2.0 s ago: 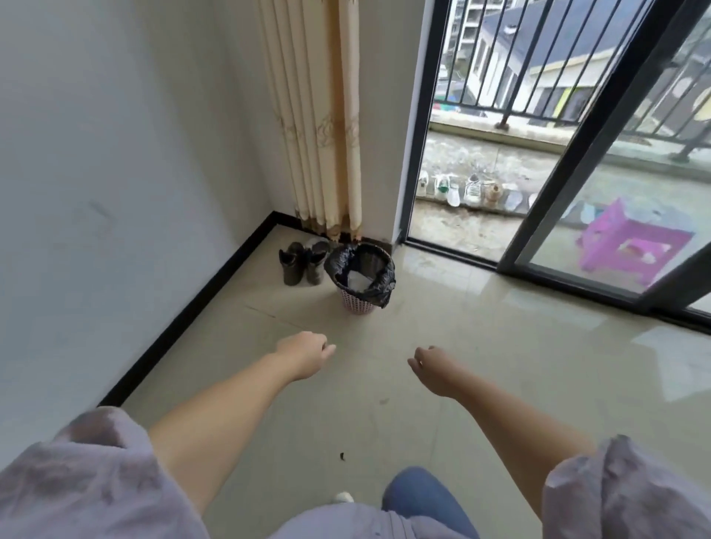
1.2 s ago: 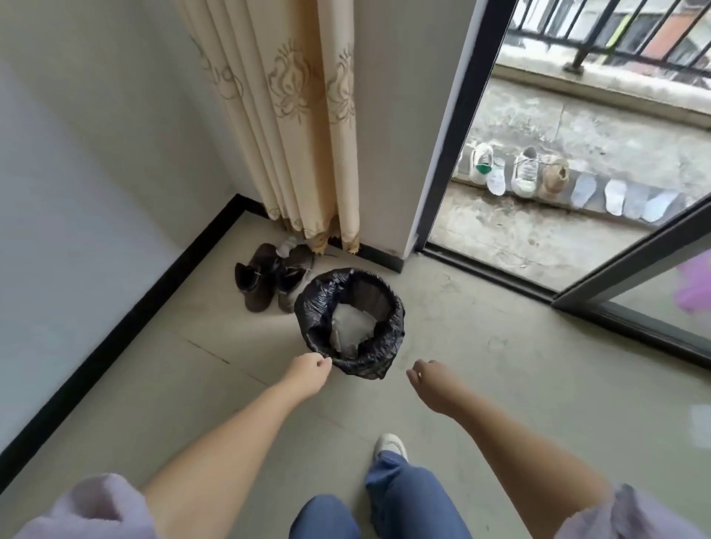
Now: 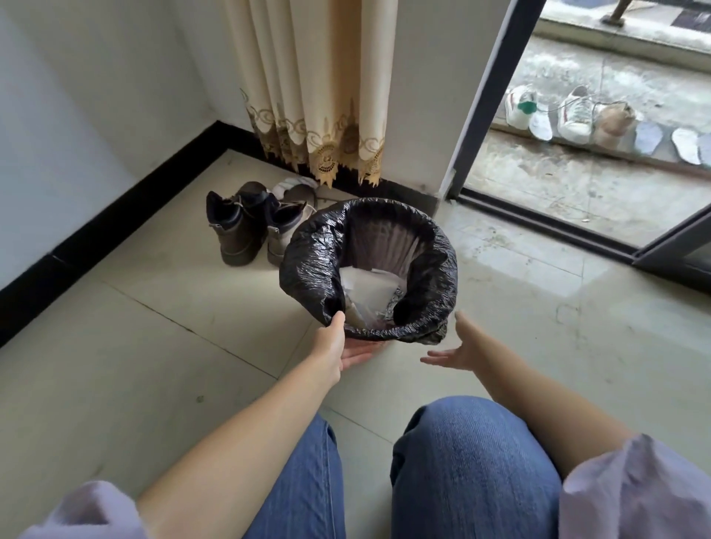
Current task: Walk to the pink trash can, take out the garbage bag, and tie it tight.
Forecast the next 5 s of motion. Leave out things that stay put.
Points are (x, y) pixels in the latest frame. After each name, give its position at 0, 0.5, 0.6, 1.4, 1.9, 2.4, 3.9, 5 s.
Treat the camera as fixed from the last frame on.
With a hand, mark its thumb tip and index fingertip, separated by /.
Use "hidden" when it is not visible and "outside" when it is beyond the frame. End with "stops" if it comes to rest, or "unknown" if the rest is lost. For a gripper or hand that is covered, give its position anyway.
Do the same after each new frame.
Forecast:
black garbage bag: (369, 270) (362, 272) (363, 272) (371, 272) (370, 275) (372, 271) (349, 290) (359, 327)
left hand: (343, 315)/(356, 325) (312, 307)/(313, 320) (307, 303)/(305, 315) (299, 302)/(301, 301) (300, 300)/(306, 305) (296, 278)/(302, 277) (399, 327)/(392, 307) (323, 276)/(327, 256)
right hand: (451, 307)/(448, 332) (426, 328)/(420, 337) (426, 325)/(422, 347) (448, 302)/(448, 304) (448, 332)/(444, 319) (472, 293)/(475, 282) (349, 294)/(358, 297) (387, 281)/(378, 282)

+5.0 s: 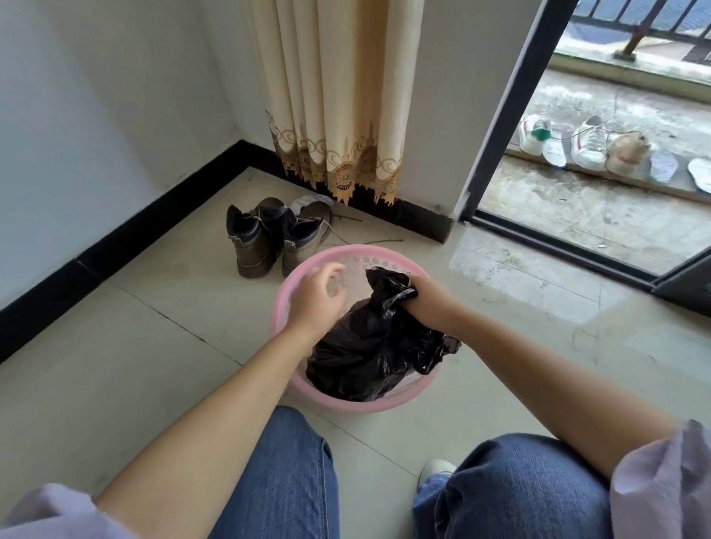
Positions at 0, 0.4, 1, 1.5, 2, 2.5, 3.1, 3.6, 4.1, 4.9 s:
black garbage bag: (372, 342) (378, 308) (468, 206) (442, 349) (455, 342) (473, 311) (464, 311) (453, 352) (448, 379) (434, 378)
pink perforated trash can: (355, 329) (365, 321) (302, 283) (304, 283) (298, 280) stops
left hand: (340, 290)/(344, 270) (298, 334)/(300, 312) (274, 327)/(270, 326) (294, 317)/(295, 320) (469, 351)/(453, 324) (395, 214)/(405, 205) (430, 209)/(446, 211) (486, 288)/(457, 236) (451, 309)/(452, 311) (388, 352)/(383, 364)
right hand: (403, 297)/(394, 298) (408, 249)/(396, 251) (536, 120)/(539, 102) (466, 306)/(459, 305) (473, 295)/(462, 304) (585, 241)/(600, 213) (590, 190)/(589, 199) (479, 246)/(446, 262) (470, 306)/(486, 327) (523, 295)/(516, 309)

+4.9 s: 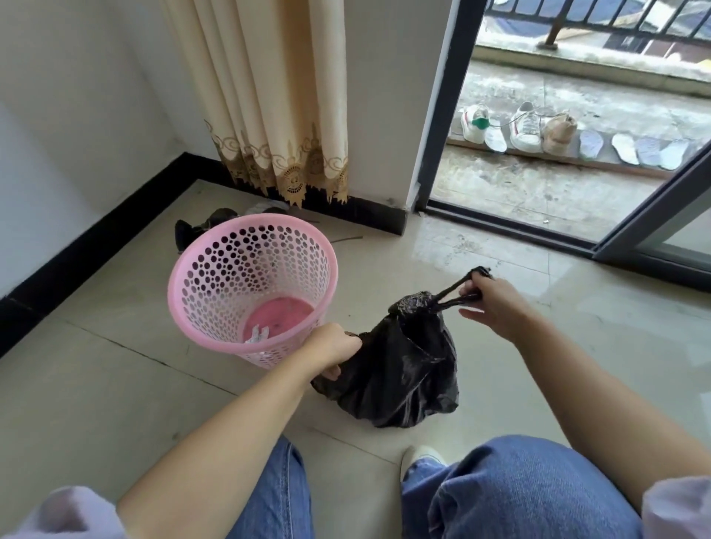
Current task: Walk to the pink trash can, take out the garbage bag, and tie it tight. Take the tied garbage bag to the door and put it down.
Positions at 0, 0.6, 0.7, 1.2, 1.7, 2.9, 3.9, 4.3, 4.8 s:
black garbage bag: (397, 365) (388, 379) (391, 380) (394, 376) (395, 376) (469, 159) hidden hidden hidden
left hand: (350, 346)/(347, 359) (286, 396)/(281, 406) (291, 393)/(288, 401) (378, 313)/(382, 295) (387, 320)/(394, 325) (466, 110)/(441, 122) unknown
right hand: (471, 273)/(464, 287) (520, 353)/(525, 347) (528, 355)/(532, 347) (379, 313)/(390, 275) (390, 317)/(401, 327) (514, 113)/(527, 136) unknown

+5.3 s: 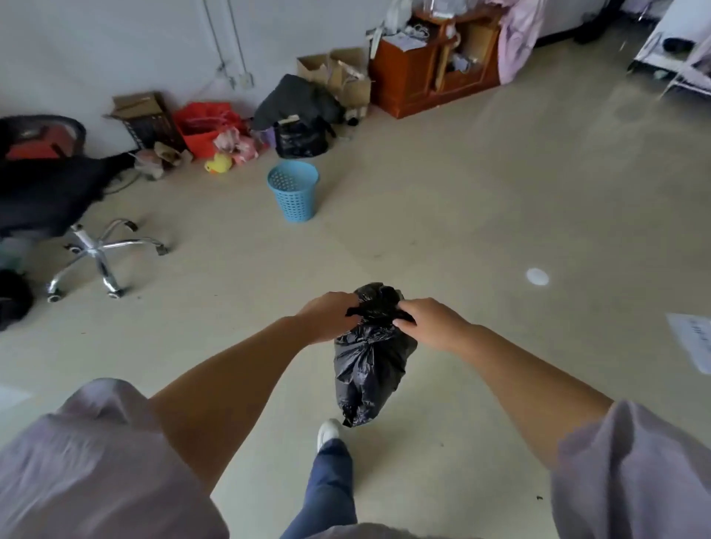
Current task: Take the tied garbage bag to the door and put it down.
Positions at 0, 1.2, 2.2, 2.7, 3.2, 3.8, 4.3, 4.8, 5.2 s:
black garbage bag: (371, 358) (536, 144) (597, 61) (599, 35) (607, 17) outside outside outside outside
left hand: (357, 312)/(350, 316) (534, 117)/(533, 117) (595, 45)/(594, 45) (601, 22)/(600, 22) (608, 5)/(606, 5) outside outside outside outside
right hand: (395, 320)/(409, 324) (556, 128)/(562, 135) (613, 47)/(620, 48) (615, 24)/(621, 20) (621, 6)/(626, 3) outside outside outside outside

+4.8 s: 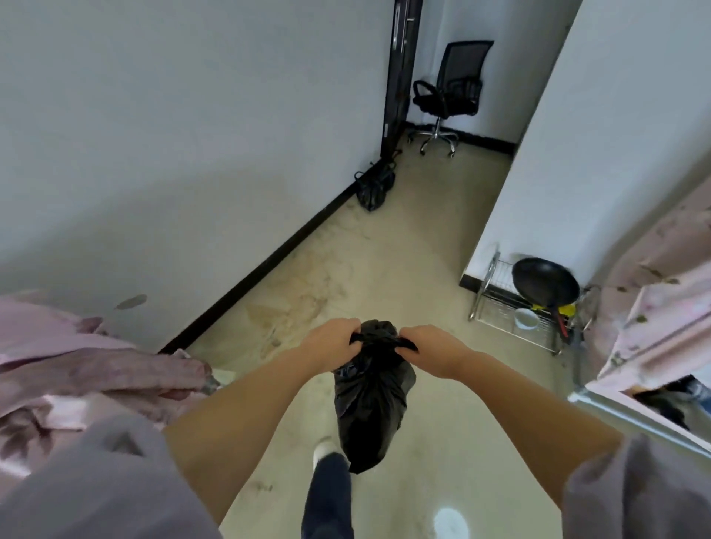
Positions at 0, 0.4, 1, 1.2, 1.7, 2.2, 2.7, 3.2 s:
black garbage bag: (372, 396) (368, 249) (396, 163) (393, 152) (370, 127) (365, 133) (352, 176) (348, 196)
left hand: (358, 337)/(351, 340) (367, 211)/(362, 212) (388, 143)/(384, 144) (384, 134)/(382, 135) (365, 116)/(364, 119) (349, 126)/(348, 129) (323, 139)/(322, 141) (324, 137)/(321, 138)
right hand: (396, 346)/(406, 349) (392, 219)/(399, 220) (405, 144)/(410, 145) (399, 133)/(405, 136) (378, 113)/(383, 118) (357, 123)/(362, 124) (349, 165)/(353, 168) (349, 185)/(350, 187)

